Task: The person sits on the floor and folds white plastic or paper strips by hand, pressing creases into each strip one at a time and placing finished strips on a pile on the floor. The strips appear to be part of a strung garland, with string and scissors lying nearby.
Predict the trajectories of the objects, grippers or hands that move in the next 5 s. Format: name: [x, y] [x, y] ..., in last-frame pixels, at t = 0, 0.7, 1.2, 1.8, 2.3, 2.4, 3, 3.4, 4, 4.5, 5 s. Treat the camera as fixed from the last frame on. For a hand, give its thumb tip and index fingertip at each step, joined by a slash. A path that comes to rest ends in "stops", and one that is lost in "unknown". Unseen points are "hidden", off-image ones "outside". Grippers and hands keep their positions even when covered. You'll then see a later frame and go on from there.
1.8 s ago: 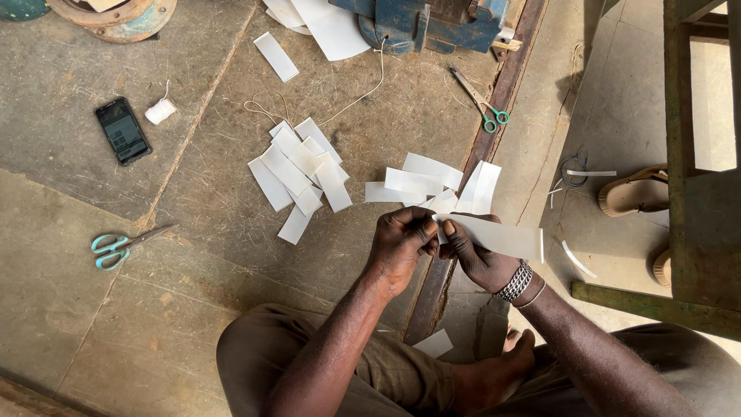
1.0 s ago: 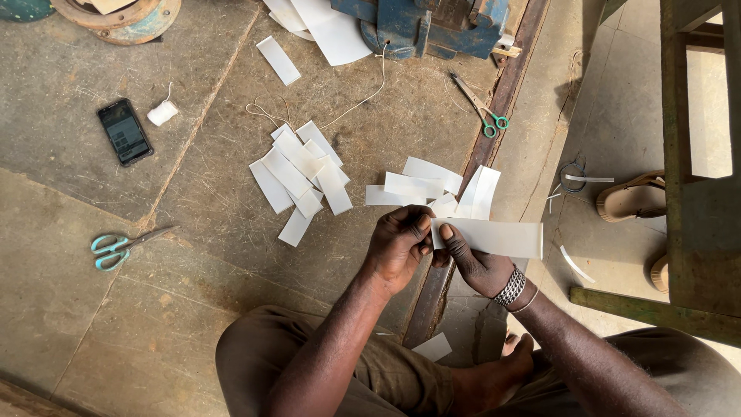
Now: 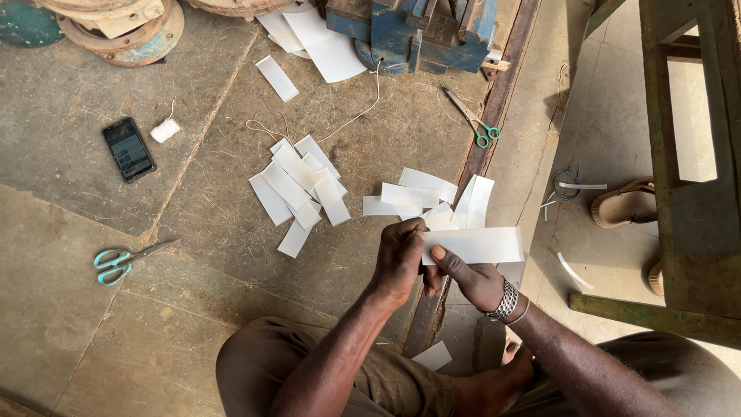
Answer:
white strip: [472, 246] [480, 237] [489, 228] [497, 226] [486, 229] [486, 223] [323, 168] [321, 147] stops
white strip: [410, 196] [410, 196] [410, 196] [410, 196] [410, 196] [410, 196] [410, 196] [410, 196] [385, 170] [309, 175] [309, 175]
white strip: [387, 207] [387, 207] [387, 207] [387, 207] [387, 207] [387, 207] [387, 207] [387, 207] [387, 207] [387, 207] [435, 197]
left hand: [424, 226]/[425, 250] [428, 227]/[442, 245] [421, 229]/[431, 244] [425, 224]/[437, 245] [429, 234]/[440, 250] [432, 230]/[441, 246] [328, 192]/[335, 196] [388, 210]/[388, 166] [371, 190]/[350, 158] [387, 218]/[371, 180] [416, 217]/[415, 198]
right hand: [438, 251]/[429, 272] [443, 233]/[438, 257] [442, 228]/[436, 249] [442, 222]/[437, 245] [436, 230]/[429, 244] [442, 221]/[436, 241] [458, 193]/[430, 225] [483, 190]/[456, 218] [514, 186]/[486, 208] [516, 190]/[489, 211] [429, 242]/[430, 232]

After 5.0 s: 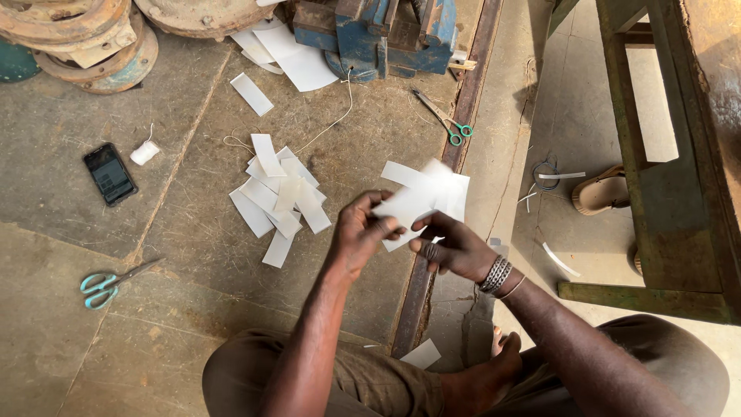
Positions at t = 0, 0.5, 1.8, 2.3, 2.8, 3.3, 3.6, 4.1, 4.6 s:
white strip: [413, 197] [458, 210] [466, 235] [472, 224] [467, 238] [462, 244] [470, 225] [463, 239] [465, 228]
left hand: [396, 218]/[395, 200] [415, 231]/[419, 231] [419, 237]/[421, 241] [414, 235]/[419, 236] [418, 237]/[421, 237] [419, 239]/[423, 242] [411, 233]/[416, 230] [415, 235]/[417, 236] [405, 230]/[410, 227]
right hand: [409, 242]/[411, 232] [426, 219]/[418, 232] [425, 240]/[420, 241] [433, 233]/[425, 244] [425, 235]/[420, 241] [424, 240]/[419, 234] [431, 228]/[423, 245] [423, 239]/[417, 249] [428, 237]/[416, 246]

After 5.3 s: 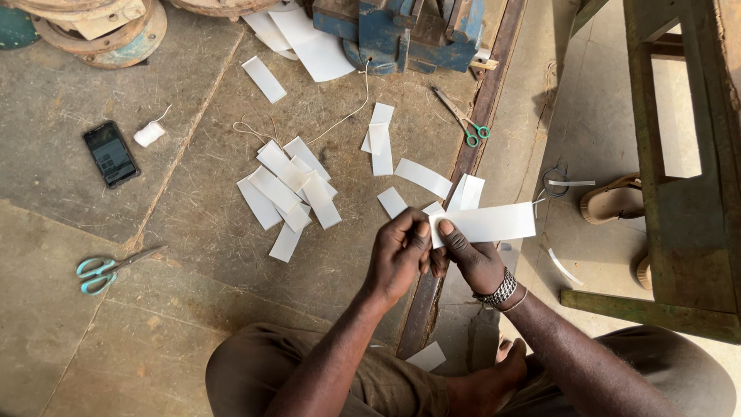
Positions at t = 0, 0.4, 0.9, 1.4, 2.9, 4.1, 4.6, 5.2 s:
white strip: [483, 225] [460, 239] [460, 242] [474, 229] [417, 233] [491, 223] [497, 229] [486, 241]
left hand: [427, 222]/[433, 236] [415, 227]/[423, 244] [410, 235]/[414, 254] [421, 235]/[431, 254] [411, 243]/[402, 212] [438, 241]/[441, 241] [437, 241]/[440, 243] [434, 240]/[437, 247]
right hand: [448, 225]/[436, 245] [443, 242]/[430, 263] [434, 246]/[430, 268] [448, 231]/[443, 255] [398, 244]/[396, 240] [453, 241]/[442, 239] [455, 243]/[447, 240] [443, 243]/[435, 247]

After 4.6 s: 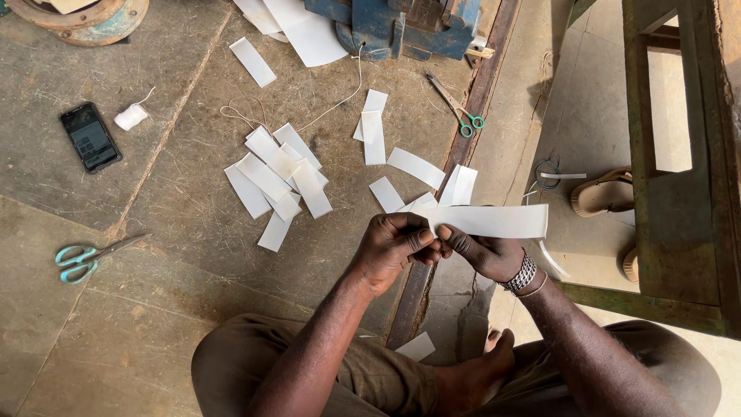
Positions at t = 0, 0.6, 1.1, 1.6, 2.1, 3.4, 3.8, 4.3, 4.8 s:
white strip: [489, 221] [477, 232] [483, 233] [476, 234] [478, 239] [478, 234] [469, 227] stops
left hand: [429, 232]/[432, 234] [426, 231]/[428, 238] [427, 232]/[430, 233] [425, 235]/[427, 233] [425, 232]/[426, 233] [424, 227]/[424, 245] [411, 217]/[426, 235] [409, 218]/[424, 236] [414, 222]/[428, 236]
right hand: [447, 235]/[438, 232] [434, 234]/[426, 238] [442, 230]/[434, 232] [435, 228]/[424, 234] [437, 236]/[425, 236] [438, 231]/[422, 248] [440, 228]/[431, 250] [437, 224]/[429, 249] [437, 224]/[425, 239]

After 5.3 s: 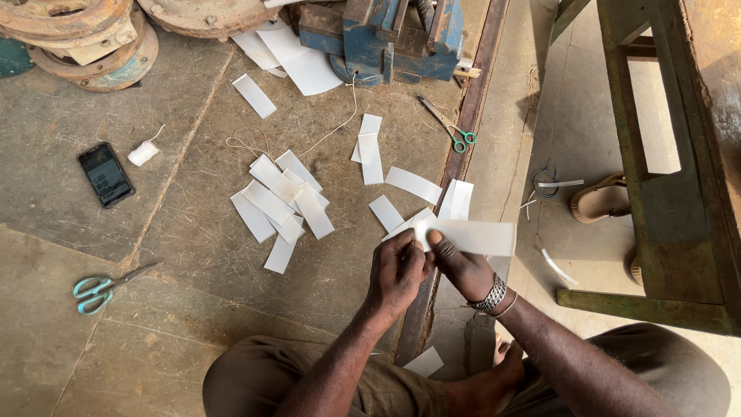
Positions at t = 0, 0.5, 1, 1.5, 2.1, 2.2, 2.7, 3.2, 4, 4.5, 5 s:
white strip: [465, 237] [452, 233] [235, 170] stops
white strip: [409, 226] [409, 226] [409, 226] [412, 221] [466, 236] [470, 230] [470, 225] [480, 236] [469, 233] [461, 248] [461, 248]
left hand: [419, 244]/[427, 257] [407, 245]/[416, 256] [382, 214]/[353, 202] [384, 233]/[378, 234] [413, 235]/[412, 234] [413, 236]/[414, 234] [418, 242]/[422, 243] [423, 248]/[424, 250] [416, 240]/[421, 238] [422, 243]/[424, 246] [414, 242]/[417, 240]
right hand: [434, 237]/[425, 251] [421, 233]/[407, 251] [411, 252]/[407, 263] [428, 250]/[424, 256] [415, 251]/[408, 257] [426, 240]/[415, 249] [439, 245]/[429, 250] [437, 252]/[430, 255] [438, 241]/[431, 253] [431, 247]/[422, 259] [430, 250]/[422, 265]

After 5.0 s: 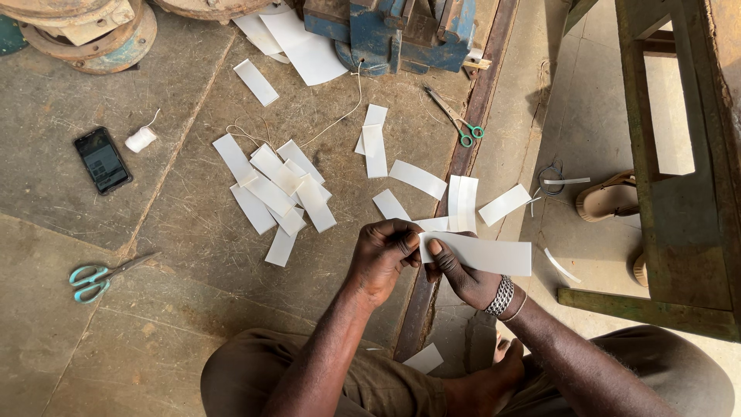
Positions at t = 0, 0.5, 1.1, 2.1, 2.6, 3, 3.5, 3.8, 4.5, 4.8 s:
white strip: [476, 254] [468, 258] [466, 249] [472, 241] [481, 233] [481, 232] [468, 231] [435, 246] [476, 218] [481, 221]
left hand: [417, 237]/[420, 236] [417, 233]/[421, 235] [412, 234]/[416, 257] [422, 240]/[437, 254] [425, 237]/[446, 249] [425, 241]/[443, 251] [422, 245]/[426, 251] [435, 260]/[440, 227] [424, 238]/[426, 237] [421, 235]/[427, 236]
right hand: [434, 246]/[424, 261] [429, 248]/[423, 259] [432, 252]/[423, 273] [440, 245]/[434, 266] [447, 235]/[442, 260] [446, 236]/[438, 257] [438, 236]/[428, 245] [414, 286]/[412, 274] [440, 233]/[430, 237] [439, 234]/[431, 241]

